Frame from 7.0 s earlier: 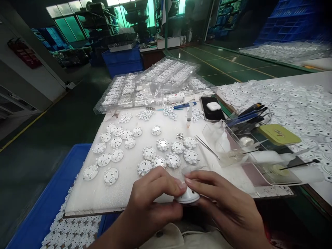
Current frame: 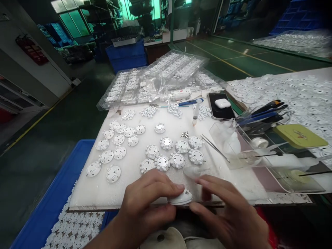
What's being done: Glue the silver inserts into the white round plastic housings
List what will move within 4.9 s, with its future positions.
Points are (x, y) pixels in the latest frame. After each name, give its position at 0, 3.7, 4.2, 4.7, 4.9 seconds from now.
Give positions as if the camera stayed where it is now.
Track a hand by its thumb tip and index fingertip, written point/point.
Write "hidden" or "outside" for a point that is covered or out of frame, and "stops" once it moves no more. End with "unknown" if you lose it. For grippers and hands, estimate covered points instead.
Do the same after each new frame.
white round plastic housing: (181, 197) (173, 194) (173, 194) (187, 206) (190, 224)
thin black applicator stick: (261, 155) (209, 197) (232, 177) (257, 155) (257, 155)
left hand: (175, 202)/(185, 188) (176, 189)/(173, 182) (176, 186)/(172, 183) (187, 213)/(190, 199) (183, 232)/(199, 219)
right hand: (197, 198)/(201, 184) (239, 207)/(229, 206) unknown

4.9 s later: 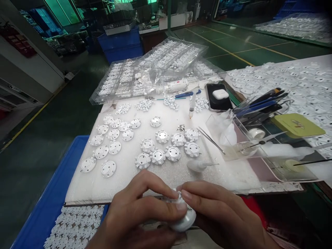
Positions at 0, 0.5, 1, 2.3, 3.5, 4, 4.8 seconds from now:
white round plastic housing: (182, 215) (128, 163) (128, 152) stops
white round plastic housing: (108, 168) (108, 168) (108, 168) (157, 171) (163, 169) (160, 170) (158, 193)
left hand: (175, 223)/(189, 211) (136, 173)/(131, 148) (116, 167)/(119, 145) (122, 108)/(121, 107) (157, 166)/(161, 166) (153, 177)/(159, 165) (156, 190)/(153, 182)
right hand: (189, 210)/(180, 190) (177, 195)/(189, 171) (185, 190)/(184, 175) (160, 174)/(154, 171) (162, 173)/(161, 166) (164, 172)/(163, 172) (193, 172)/(200, 167)

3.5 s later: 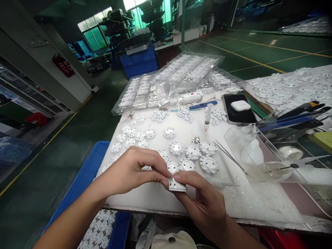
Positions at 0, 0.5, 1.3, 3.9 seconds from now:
white round plastic housing: (177, 184) (173, 184) (171, 209) (167, 201)
translucent glue squeeze bottle: (216, 183) (216, 183) (211, 186) (196, 182)
thin black applicator stick: (284, 168) (284, 168) hidden (189, 207)
left hand: (171, 180)/(175, 181) (167, 191)/(173, 179) (170, 206)/(167, 196) (173, 198)/(171, 199)
right hand: (175, 188)/(175, 180) (178, 187)/(177, 187) (210, 191)/(218, 187) (212, 237)/(206, 232)

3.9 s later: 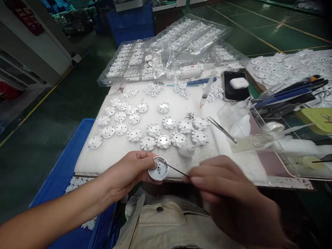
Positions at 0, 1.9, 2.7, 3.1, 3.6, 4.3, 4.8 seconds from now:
white round plastic housing: (158, 168) (178, 183) (220, 161) (214, 160) (214, 163) (166, 168) (162, 173)
translucent glue squeeze bottle: (188, 151) (188, 151) (188, 151) (188, 151) (188, 151) (188, 151) (210, 161)
thin black applicator stick: (179, 172) (284, 138) stops
left hand: (165, 164)/(163, 165) (177, 176)/(172, 166) (160, 92)/(158, 91) (159, 92)/(157, 91) (227, 164)/(211, 160) (168, 170)/(157, 162) (167, 176)/(150, 177)

